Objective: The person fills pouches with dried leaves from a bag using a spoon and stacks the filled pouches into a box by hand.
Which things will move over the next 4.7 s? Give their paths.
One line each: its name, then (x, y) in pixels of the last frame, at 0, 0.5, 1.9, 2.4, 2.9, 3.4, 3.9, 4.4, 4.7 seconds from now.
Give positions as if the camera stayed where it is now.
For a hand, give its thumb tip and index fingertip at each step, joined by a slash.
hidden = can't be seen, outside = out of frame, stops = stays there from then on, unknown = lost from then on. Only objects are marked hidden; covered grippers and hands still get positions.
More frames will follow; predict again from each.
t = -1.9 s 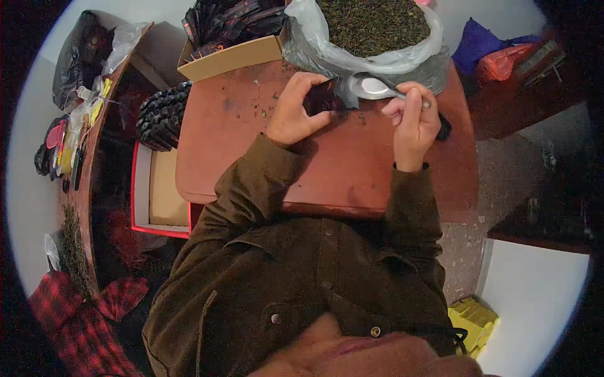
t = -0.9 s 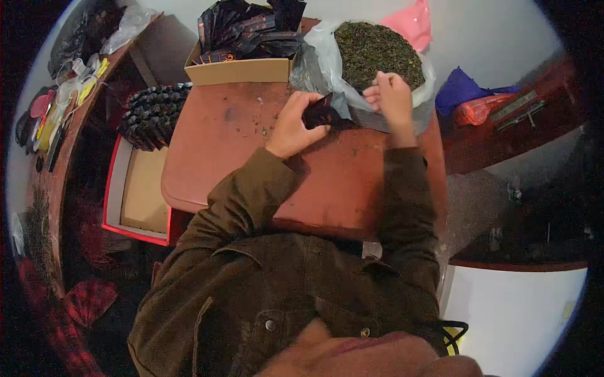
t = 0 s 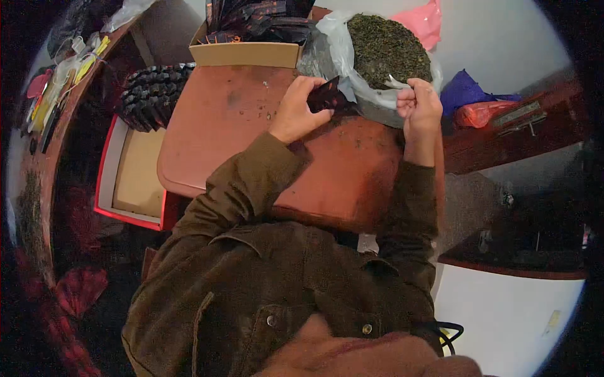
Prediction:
metal spoon: (395, 84) (369, 97) (378, 79) (395, 83) (368, 92) (386, 89) (383, 81) (381, 75) (388, 82)
right hand: (419, 81)/(410, 80) (392, 89)/(383, 91) (399, 69)/(392, 69) (421, 79)/(411, 79) (392, 83)/(383, 85) (409, 84)/(401, 83) (387, 65)/(380, 74) (404, 70)/(396, 72) (416, 78)/(408, 79)

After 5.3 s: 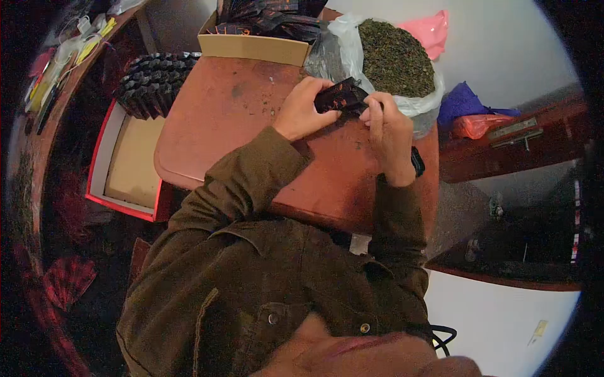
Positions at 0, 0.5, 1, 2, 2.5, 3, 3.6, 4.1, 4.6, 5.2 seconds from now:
metal spoon: (362, 102) (392, 92) (377, 83) (387, 105) (393, 118) (376, 135) (367, 137) (360, 135) (361, 136) (353, 130)
black foil pouch: (338, 97) (338, 98) (337, 96) (337, 94) (337, 89) (210, 78) (117, 118) (123, 101) (119, 98) hidden
left hand: (334, 112)/(330, 85) (335, 113)/(331, 87) (336, 111)/(330, 85) (335, 111)/(328, 85) (335, 109)/(329, 79) (217, 105)/(196, 74) (124, 122)/(113, 124) (125, 106)/(113, 106) (122, 106)/(116, 103) (155, 55)/(142, 40)
right hand: (375, 101)/(371, 97) (414, 81)/(406, 89) (399, 72)/(390, 77) (362, 99)/(364, 98) (417, 123)/(409, 119) (399, 135)/(389, 135) (386, 135)/(381, 137) (383, 130)/(376, 133) (383, 130)/(376, 135) (376, 126)/(369, 130)

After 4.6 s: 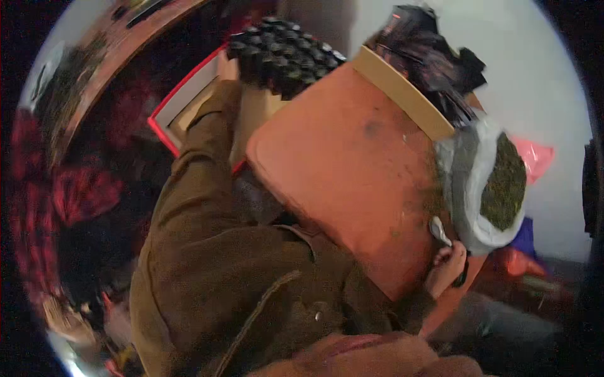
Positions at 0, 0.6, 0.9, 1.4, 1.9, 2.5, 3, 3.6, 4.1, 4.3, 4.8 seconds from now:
metal spoon: (443, 237) (441, 230) (440, 228) (442, 232) (442, 233) (453, 235) stops
bunch of flat black pouches: hidden hidden hidden (468, 121) (494, 132) (471, 260) (472, 286) stops
bunch of flat black pouches: hidden hidden hidden hidden hidden hidden hidden hidden (438, 86) (444, 91) (461, 129)
left hand: (235, 56)/(229, 47) (313, 36)/(306, 9) (423, 75)/(459, 61) (431, 96)/(460, 94) (458, 109)/(470, 93) (435, 211)/(457, 202) (445, 200)/(466, 185) (438, 106)/(462, 84) (443, 100)/(448, 95) (450, 102)/(461, 101) (480, 160)/(502, 162)

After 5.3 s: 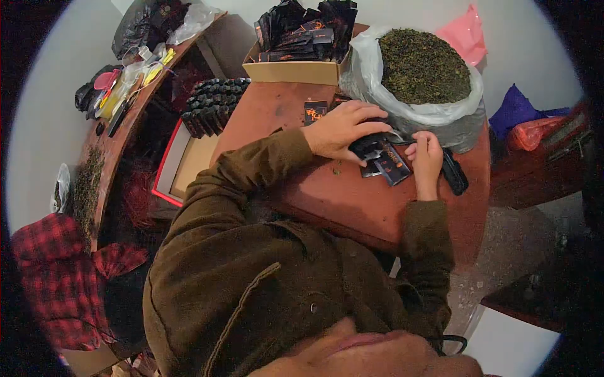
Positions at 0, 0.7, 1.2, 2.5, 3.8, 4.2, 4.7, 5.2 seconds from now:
bunch of flat black pouches: (366, 139) (350, 133) stops
bunch of flat black pouches: hidden hidden (326, 30) (318, 23) (367, 114) stops
black foil pouch: hidden hidden hidden hidden hidden hidden (297, 35) (282, 94)
left hand: (363, 163)/(389, 128) (302, 58)/(309, 28) (305, 53)/(322, 30) (316, 23)/(316, 14) (338, 117)/(355, 90) (320, 43)/(306, 31) (302, 34)/(299, 20) (288, 87)/(285, 74)

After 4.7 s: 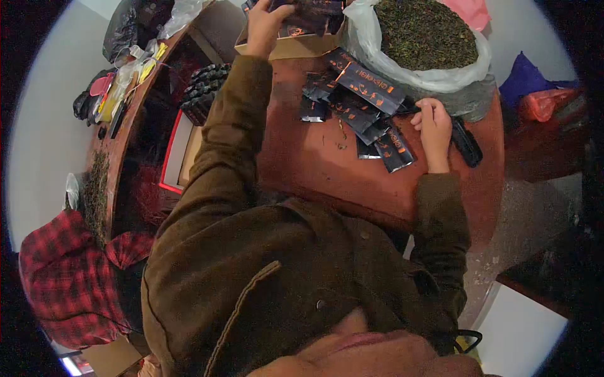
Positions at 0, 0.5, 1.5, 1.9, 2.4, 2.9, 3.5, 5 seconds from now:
metal spoon: (412, 109) (411, 109) (435, 120) (390, 88) (315, 55) (326, 56) (347, 64) (366, 56)
black foil pouch: (285, 9) (276, 70) (296, 63) (292, 58) (307, 68) (309, 67) (314, 75) (335, 60)
left hand: (290, 8)/outside (281, 62)/(276, 50) (301, 70)/(292, 60) (298, 67)/(286, 52) (315, 82)/(299, 58) (319, 86)/(300, 58) (317, 92)/(304, 63) (338, 76)/(330, 52)
right hand: (425, 101)/(418, 105) (424, 101)/(418, 106) (448, 125)/(451, 118) (416, 89)/(413, 83) (328, 44)/(334, 47) (340, 42)/(345, 47) (364, 42)/(360, 49) (395, 41)/(386, 45)

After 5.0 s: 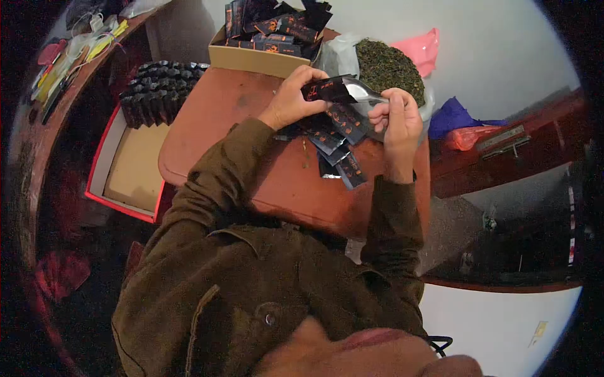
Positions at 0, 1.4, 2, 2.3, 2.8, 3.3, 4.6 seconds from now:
metal spoon: (368, 96) hidden (379, 91) (373, 90) (399, 80) hidden hidden
right hand: (398, 93)/(385, 92) (398, 89)/(391, 87) (402, 84)/(395, 84) (389, 81)/(380, 84) (420, 77)/(412, 77) (393, 87)/(392, 82) (397, 90)/(393, 92)

